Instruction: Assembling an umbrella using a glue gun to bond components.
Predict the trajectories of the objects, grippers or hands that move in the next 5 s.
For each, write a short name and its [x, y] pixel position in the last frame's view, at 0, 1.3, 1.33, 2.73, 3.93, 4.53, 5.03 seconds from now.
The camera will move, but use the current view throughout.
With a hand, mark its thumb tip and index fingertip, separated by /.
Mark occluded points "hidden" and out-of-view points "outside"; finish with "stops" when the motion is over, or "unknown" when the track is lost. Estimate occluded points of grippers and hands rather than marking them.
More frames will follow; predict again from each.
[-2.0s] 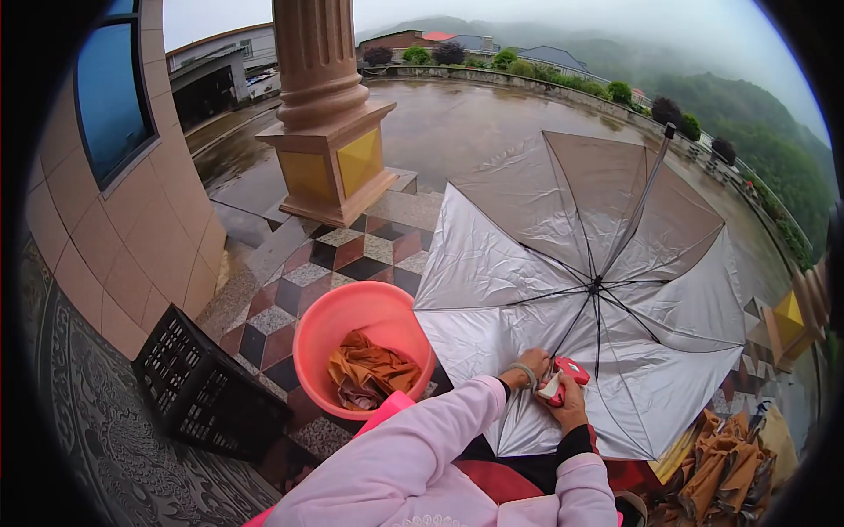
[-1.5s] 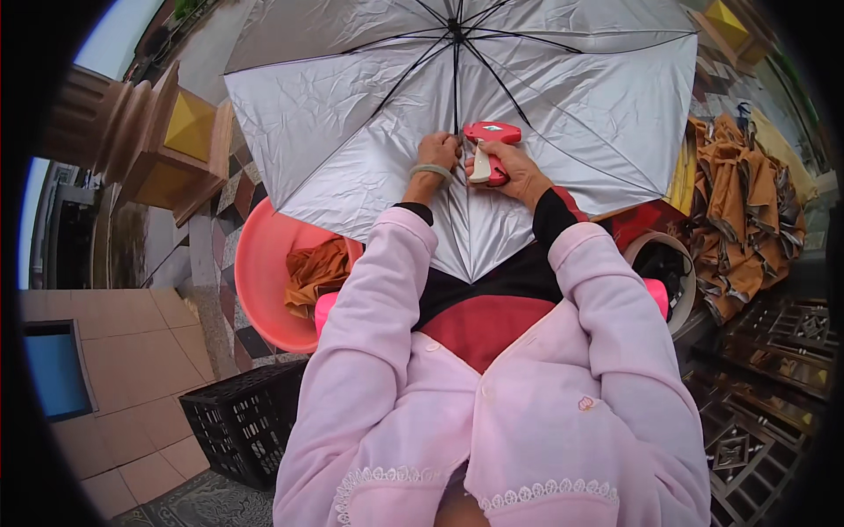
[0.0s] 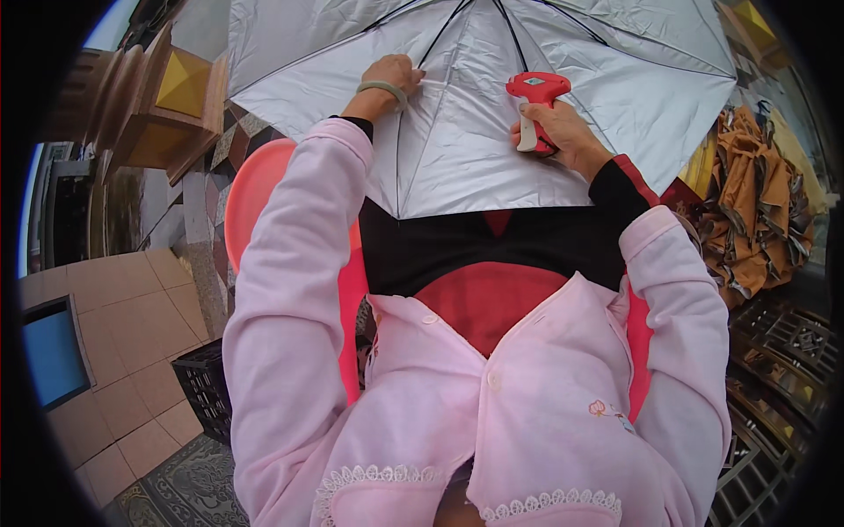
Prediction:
orange umbrella with silver lining: [481, 72] [485, 96] [485, 96] [498, 75] [471, 56] [488, 58] [493, 63]
red glue gun with white trigger: [537, 101] [552, 74] [549, 67] [500, 99] [519, 81] [506, 94] [512, 95]
left hand: [416, 71]/[403, 69] [447, 83]/[441, 87] [447, 83]/[442, 87] [462, 84]/[463, 87] [459, 72]/[444, 69] [452, 86]/[445, 86] [478, 88]/[475, 91]
right hand: [526, 107]/[524, 111] [540, 71]/[523, 79] [530, 71]/[516, 78] [490, 94]/[478, 101] [503, 81]/[501, 86] [489, 96]/[487, 97] [497, 97]/[495, 98]

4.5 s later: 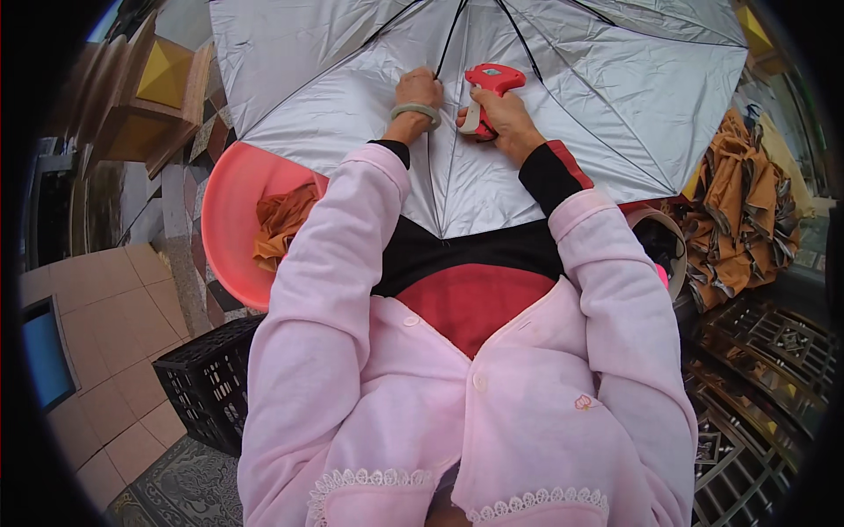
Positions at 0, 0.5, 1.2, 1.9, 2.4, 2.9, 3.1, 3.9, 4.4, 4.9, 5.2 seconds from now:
orange umbrella with silver lining: [475, 53] [480, 57] [479, 54] [482, 52] [448, 65] [452, 52] [467, 60] [465, 57] [468, 27] outside outside
red glue gun with white trigger: [491, 90] [497, 91] [500, 96] [497, 92] [496, 71] [498, 87] [499, 81] [498, 90] [496, 86] [491, 80] [538, 18]
left hand: [436, 81]/[429, 80] [463, 83]/[459, 86] [461, 82]/[461, 88] [465, 86]/[468, 92] [401, 80]/[403, 80] [428, 76]/[417, 73] [438, 76]/[430, 77] [460, 77]/[460, 84] [466, 80]/[468, 90] [454, 77]/[452, 76] [392, 50]/[394, 50]
right hand: [473, 91]/[471, 92] [481, 93]/[479, 93] [493, 88]/[480, 93] [486, 92]/[477, 94] [487, 82]/[488, 87] [483, 92]/[483, 96] [480, 85]/[480, 89] [488, 86]/[478, 92] [484, 87]/[481, 92] [498, 97]/[496, 98] [534, 39]/[537, 45]

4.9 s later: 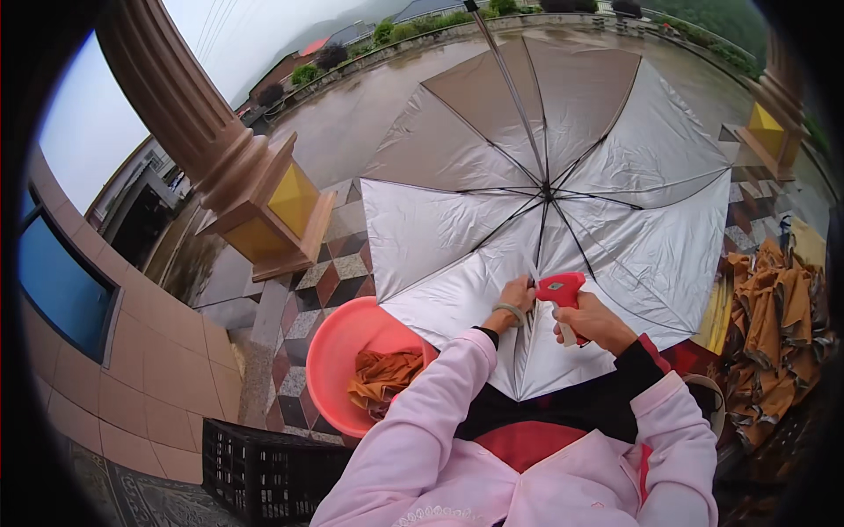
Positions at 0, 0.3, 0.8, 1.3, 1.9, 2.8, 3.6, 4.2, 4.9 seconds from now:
orange umbrella with silver lining: [546, 195] [545, 187] [546, 177] [551, 176] [554, 244] [554, 247] [556, 243] [531, 240] [541, 241]
red glue gun with white trigger: [562, 298] [593, 252] [584, 256] [557, 238] [565, 270] [563, 274] [559, 271] [596, 267] [555, 266]
left hand: [536, 288]/[535, 287] [495, 262]/[495, 261] [517, 249]/[515, 248] [513, 262]/[513, 265] [529, 268]/[526, 271] [539, 265]/[538, 269] [539, 267]/[538, 270] [469, 235]/[461, 231] [523, 262]/[520, 264]
right hand: [565, 311]/[564, 311] [589, 270]/[591, 272] [579, 276]/[582, 276] [544, 252]/[545, 253] [547, 272]/[548, 274] [555, 269]/[548, 275] [547, 271]/[544, 276] [585, 276]/[587, 281] [543, 268]/[542, 271]

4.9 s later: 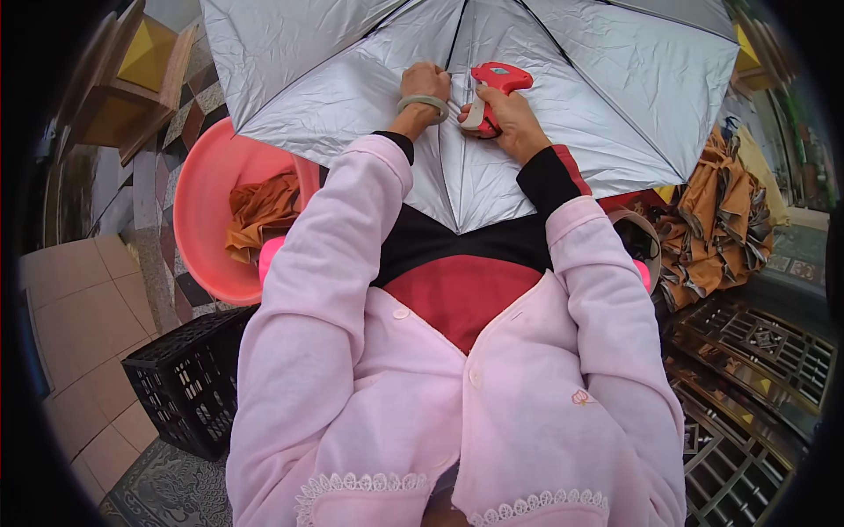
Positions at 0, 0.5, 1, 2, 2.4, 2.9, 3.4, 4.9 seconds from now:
orange umbrella with silver lining: [472, 53] [480, 55] [477, 51] [477, 41] [474, 43] [485, 17] outside outside
red glue gun with white trigger: [496, 88] [500, 90] [505, 92] [505, 89] [726, 139] [667, 172] [645, 180] hidden
left hand: [447, 75]/[442, 76] [465, 75]/[463, 79] [462, 71]/[459, 77] [462, 73]/[458, 72] [428, 76]/[426, 73] [424, 77]/[421, 77] [448, 110]/[442, 105] [464, 99]/[459, 94]
right hand: [481, 89]/[477, 91] [487, 89]/[482, 88] [501, 83]/[487, 88] [494, 84]/[487, 89] [732, 151]/[715, 134] [665, 168]/[659, 169] [642, 184]/[642, 191] outside

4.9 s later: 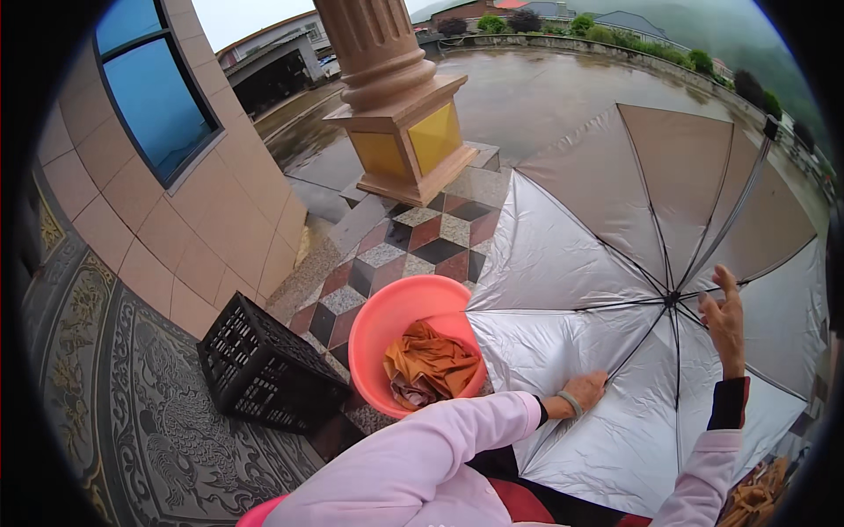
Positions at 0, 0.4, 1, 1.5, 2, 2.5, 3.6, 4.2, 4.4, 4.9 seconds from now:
orange umbrella with silver lining: [670, 300] [673, 306] [808, 256] hidden hidden [766, 230] [530, 285] [561, 291] [677, 345] hidden
left hand: [601, 387]/[600, 381] [605, 390]/[605, 386] [614, 374]/[638, 395] [577, 441]/[592, 455] [580, 449]/[594, 465] [630, 409]/[621, 422] [549, 344]/[560, 301] [541, 332]/[549, 311] [610, 361]/[620, 349] [598, 373]/[603, 372]
right hand: [712, 296]/[723, 267] [693, 267]/[693, 267] [764, 273]/[765, 259] unknown

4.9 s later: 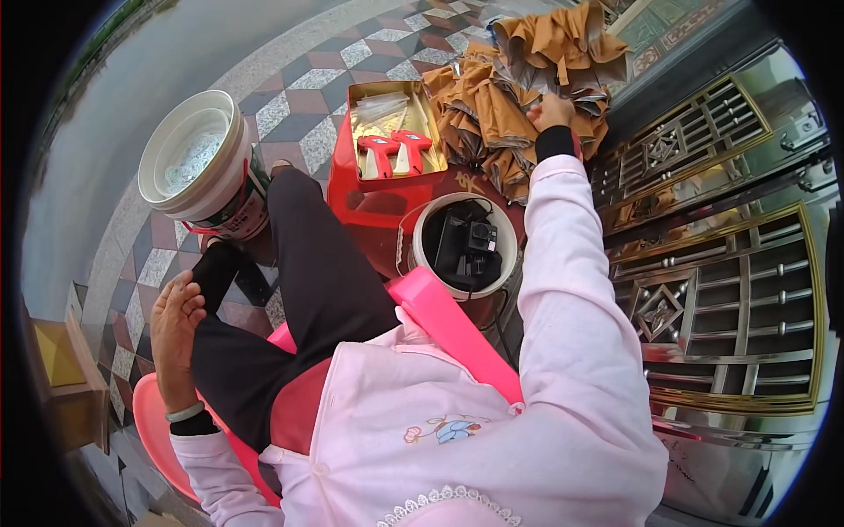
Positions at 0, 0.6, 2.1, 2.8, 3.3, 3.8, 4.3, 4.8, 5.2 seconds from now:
orange umbrella with silver lining: [561, 55] [521, 96] stops
orange umbrella with silver lining: [196, 460] [196, 460] [122, 421] [162, 376] [147, 396] [116, 178] [88, 173] hidden hidden
left hand: [177, 282]/[185, 271] [144, 411]/[149, 402] [91, 422]/[74, 409] [167, 336]/[147, 317] [157, 346]/[139, 325] [181, 310]/[186, 296] [161, 304]/[173, 288] [131, 284]/[144, 259] [144, 346]/[156, 315]
right hand: [538, 90]/[536, 92] [341, 133]/[339, 131] [161, 374]/[142, 368] [140, 311]/[140, 299] [175, 170]/[177, 144] [149, 253]/[152, 264] [124, 206]/[126, 213] [78, 135]/[79, 150] unknown

